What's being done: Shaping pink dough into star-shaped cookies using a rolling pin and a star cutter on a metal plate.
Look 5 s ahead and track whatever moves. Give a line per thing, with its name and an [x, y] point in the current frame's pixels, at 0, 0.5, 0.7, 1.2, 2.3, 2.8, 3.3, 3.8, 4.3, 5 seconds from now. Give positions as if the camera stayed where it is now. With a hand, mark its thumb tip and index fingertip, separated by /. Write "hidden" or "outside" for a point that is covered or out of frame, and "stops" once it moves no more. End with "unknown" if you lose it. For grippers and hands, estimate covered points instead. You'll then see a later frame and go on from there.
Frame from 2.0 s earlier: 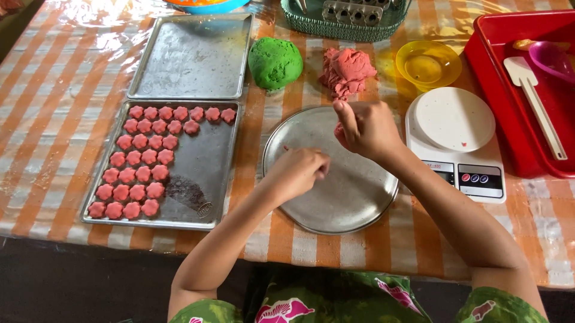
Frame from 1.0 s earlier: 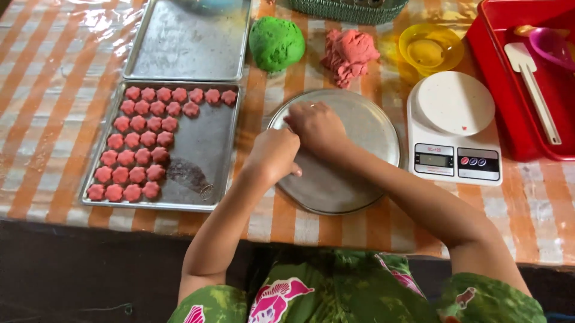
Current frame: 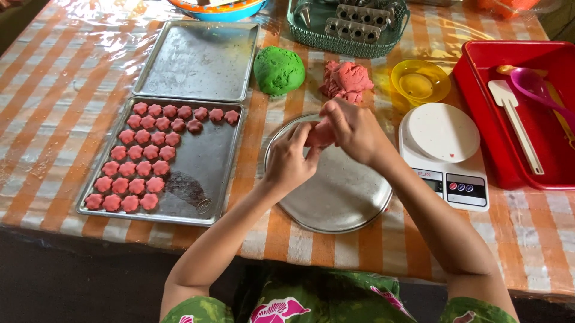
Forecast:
small piece of pink dough: [322, 134] [336, 133] [326, 122] [314, 137] [317, 134] [305, 166] [304, 161] [326, 132] [335, 140] [313, 156]
left hand: [319, 143]/[317, 130] [328, 140]/[325, 128] [334, 146]/[323, 104] [337, 164]/[320, 98] [304, 126]/[315, 118] [281, 133]/[304, 139] [282, 141]/[290, 131] [338, 150]/[318, 123] [330, 148]/[327, 136] [295, 127]/[315, 144]
right hand: [325, 104]/[325, 124] [348, 86]/[338, 128] [321, 116]/[332, 110] [292, 152]/[306, 116] [312, 131]/[319, 125] [306, 134]/[318, 165] [303, 134]/[293, 159] [339, 99]/[323, 121] [344, 86]/[333, 124] [320, 121]/[326, 152]

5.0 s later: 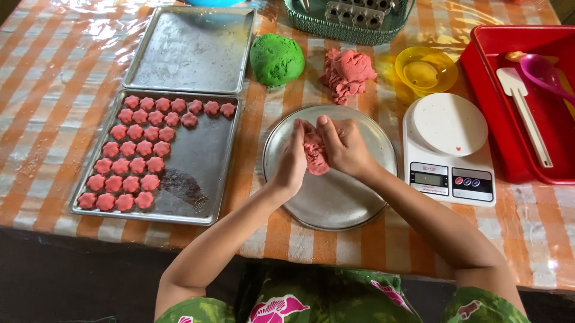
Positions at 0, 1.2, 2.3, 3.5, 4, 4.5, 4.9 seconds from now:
small piece of pink dough: [315, 153] [341, 131] [344, 138] [355, 135] [345, 151] [327, 152] [313, 153]
left hand: [296, 122]/[317, 141] [264, 112]/[280, 102] [354, 158]/[342, 134] [345, 158]/[335, 121] [338, 180]/[311, 131] [323, 207]/[297, 155] [323, 205]/[298, 152]
right hand: [323, 116]/[329, 149] [336, 97]/[337, 115] [370, 108]/[347, 111] [346, 104]/[341, 137] [339, 126]/[333, 123] [311, 196]/[295, 168] [299, 151]/[291, 119]

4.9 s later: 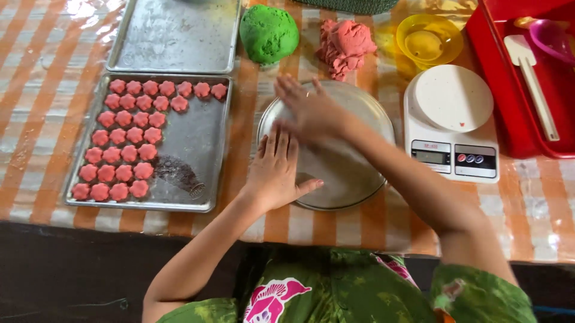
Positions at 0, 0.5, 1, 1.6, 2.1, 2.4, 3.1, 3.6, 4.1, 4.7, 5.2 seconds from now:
small piece of pink dough: [310, 133] [329, 123] [331, 132] [346, 120] [354, 130] [328, 125] [340, 118] [325, 120] [319, 132] [318, 123] [314, 113]
left hand: [322, 185]/[294, 132] [322, 187]/[296, 135] [322, 184]/[296, 133] [320, 181]/[296, 133] [320, 180]/[296, 134] [321, 179]/[296, 131] [318, 145]/[307, 109] [322, 114]/[331, 119] [316, 108]/[329, 105] [325, 130]/[327, 100] [310, 132]/[310, 93]
right hand: [296, 131]/[286, 98] [304, 108]/[303, 75] [317, 118]/[308, 85] [302, 99]/[314, 64] [325, 111]/[327, 79] [278, 99]/[280, 66] [333, 113]/[316, 96] [315, 136]/[310, 77] [311, 125]/[303, 91] [312, 140]/[312, 74] [315, 131]/[316, 90]

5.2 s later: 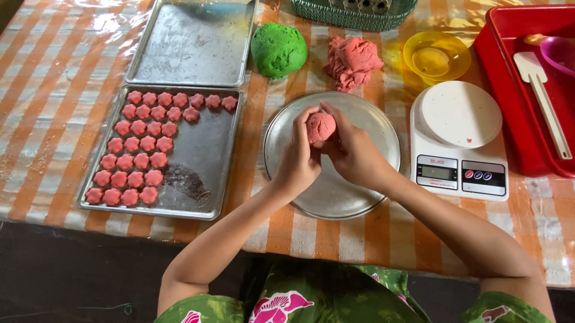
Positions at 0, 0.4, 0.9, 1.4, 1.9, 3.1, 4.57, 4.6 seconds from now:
small piece of pink dough: [321, 127] [325, 131] [343, 126] [328, 158] [324, 163] [342, 144] [325, 146] [325, 146]
left hand: [316, 146]/[317, 108] [318, 155]/[320, 108] [341, 164]/[329, 100] [318, 139]/[345, 142] [329, 143]/[339, 146] [355, 163]/[355, 122] [312, 179]/[289, 129] [312, 179]/[288, 129]
right hand: [322, 144]/[323, 105] [320, 157]/[310, 108] [355, 103]/[341, 88] [340, 136]/[328, 153] [351, 122]/[338, 114] [342, 102]/[319, 130] [359, 77]/[352, 76] [388, 69]/[387, 73]

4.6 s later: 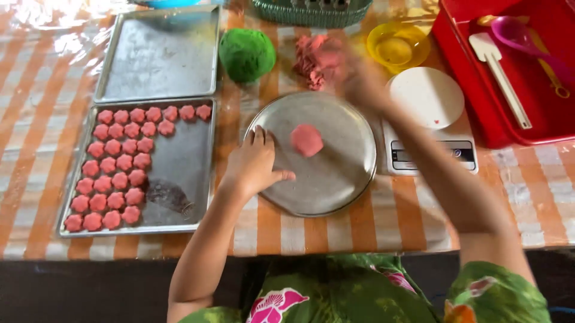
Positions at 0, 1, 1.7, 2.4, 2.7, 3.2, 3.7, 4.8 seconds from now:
steel rolling pin: hidden hidden [296, 134] [299, 147] [301, 135] [299, 121] [297, 116] [302, 140]
left hand: [295, 175]/[267, 129] [285, 135]/[290, 126] [288, 144]/[278, 119] [287, 153]/[279, 141] [283, 127]/[282, 111] [274, 105]/[278, 115] [265, 95]/[270, 100] [286, 137]/[279, 115]

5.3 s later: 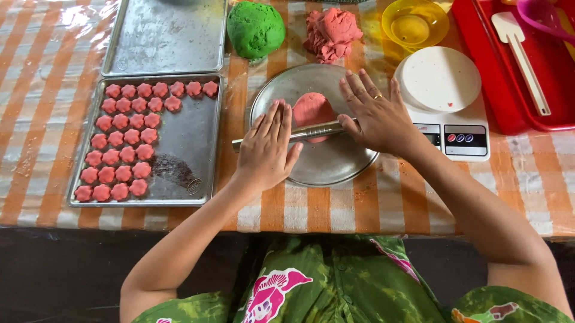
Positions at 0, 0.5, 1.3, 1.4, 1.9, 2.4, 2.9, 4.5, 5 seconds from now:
steel rolling pin: [311, 132] [310, 109] [308, 84] [307, 82] [307, 83] [310, 96] [311, 112] [314, 87] [314, 77]
left hand: [300, 143]/[290, 108] [289, 85]/[275, 56] [250, 31]/[253, 9] [245, 27]/[254, 1] [261, 39]/[265, 23] [288, 77]/[286, 58] [295, 117]/[288, 92] [282, 52]/[278, 21] [269, 15]/outside
right hand: [341, 118]/[341, 82] [321, 72]/[335, 27] [335, 21]/outside [345, 5]/outside [341, 11]/outside [338, 53]/[346, 22] [339, 89]/[340, 64] [339, 33]/[355, 0] unknown

